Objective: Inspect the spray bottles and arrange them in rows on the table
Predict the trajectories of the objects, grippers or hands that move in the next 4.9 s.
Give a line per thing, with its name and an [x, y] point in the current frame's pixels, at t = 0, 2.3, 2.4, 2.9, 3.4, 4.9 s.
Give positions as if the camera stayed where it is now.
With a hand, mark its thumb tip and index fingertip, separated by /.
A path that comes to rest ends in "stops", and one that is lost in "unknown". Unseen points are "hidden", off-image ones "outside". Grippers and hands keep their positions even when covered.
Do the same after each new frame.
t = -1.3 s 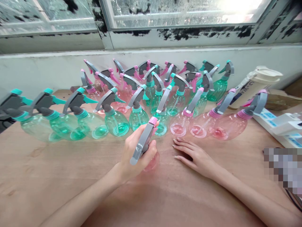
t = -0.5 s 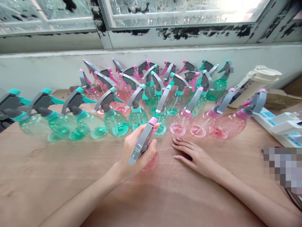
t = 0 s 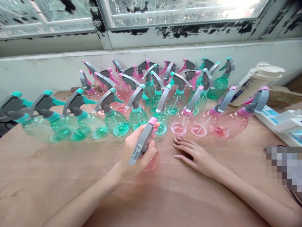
pink spray bottle with grey trigger head: [148, 151] hidden hidden [275, 123] [271, 124] [271, 124]
pale green spray bottle with grey trigger head: [34, 127] [34, 127] [34, 127] [34, 127] [34, 127] [73, 208]
left hand: [152, 142]/[157, 129] [197, 181]/[197, 166] [196, 181]/[196, 166] [179, 171]/[177, 157] [64, 153]/[55, 149] [105, 186]/[93, 175]

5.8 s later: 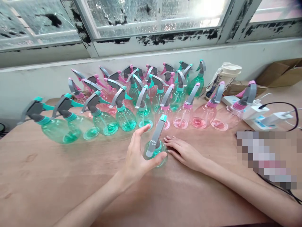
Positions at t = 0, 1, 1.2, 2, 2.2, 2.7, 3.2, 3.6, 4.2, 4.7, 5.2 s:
pale green spray bottle with grey trigger head: [156, 149] [152, 155] [152, 153] [154, 150] stops
left hand: [164, 152]/[150, 126] [155, 139]/[161, 133] [156, 137]/[160, 132] [157, 138]/[160, 126] [158, 136]/[161, 125] [159, 133]/[159, 134] [158, 136]/[162, 125] [158, 135]/[160, 126] [158, 135]/[161, 130] [158, 136]/[162, 125] [159, 136]/[162, 125]
right hand: [169, 151]/[163, 147] [169, 149]/[164, 142] stops

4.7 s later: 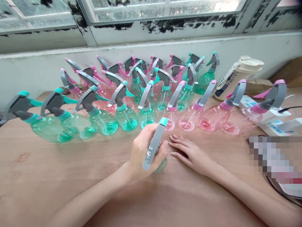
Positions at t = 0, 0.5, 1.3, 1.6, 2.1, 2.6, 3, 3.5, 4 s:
pale green spray bottle with grey trigger head: [157, 154] [157, 153] [157, 153] [157, 153] [157, 153] [157, 153] [157, 154] [155, 155] [106, 172]
left hand: [165, 142]/[170, 130] [165, 142]/[170, 130] [164, 142]/[170, 130] [164, 142]/[168, 130] [164, 141]/[168, 129] [166, 141]/[168, 134] [166, 145]/[162, 128] [160, 153]/[156, 141] [105, 174]/[103, 164]

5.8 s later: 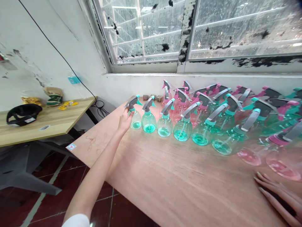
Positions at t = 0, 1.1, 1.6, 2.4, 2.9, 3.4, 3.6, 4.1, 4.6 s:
green spray bottle with grey trigger head: [149, 119] [147, 122] [158, 150] [244, 169] [241, 168] [245, 167] [258, 169] [258, 170] [261, 170]
left hand: [134, 111]/[132, 105] [150, 117]/[144, 113] [162, 148]/[151, 144] [254, 172]/[245, 160] [255, 176]/[244, 158] [261, 180]/[245, 155] [270, 179]/[252, 143] [283, 167]/[285, 156] [284, 162]/[282, 161]

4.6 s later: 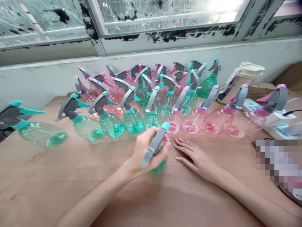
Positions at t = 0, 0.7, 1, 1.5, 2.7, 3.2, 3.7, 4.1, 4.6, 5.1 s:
green spray bottle with grey trigger head: [157, 155] [158, 156] [158, 155] [158, 157] [159, 158] [158, 160] [159, 160] stops
left hand: [168, 143]/[167, 141] [166, 144]/[168, 132] [166, 144]/[168, 132] [165, 144]/[168, 137] [165, 148]/[169, 136] [168, 147]/[170, 146] [167, 148]/[170, 136] stops

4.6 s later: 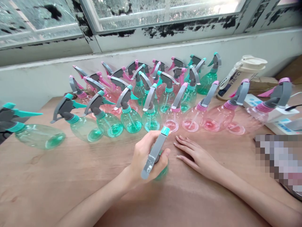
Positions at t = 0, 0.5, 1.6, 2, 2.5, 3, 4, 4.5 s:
green spray bottle with grey trigger head: [158, 161] [159, 161] [160, 162] [123, 174] [44, 167] [56, 140] [38, 140] [38, 140]
pale green spray bottle with grey trigger head: [83, 125] [83, 125] [83, 125] [83, 125] [83, 125] [83, 125] [83, 125] [78, 148]
left hand: [166, 149]/[169, 137] [165, 149]/[169, 136] [167, 149]/[166, 135] [132, 158]/[135, 152] [34, 147]/[41, 145] [46, 123]/[57, 125] [74, 140]/[62, 132] [80, 143]/[71, 140]
right hand: [180, 157]/[173, 144] [180, 157]/[173, 144] [180, 157]/[174, 144] [181, 158]/[174, 145] [186, 159]/[179, 147] [189, 159]/[182, 147] [189, 157]/[181, 147] [182, 159]/[176, 147]

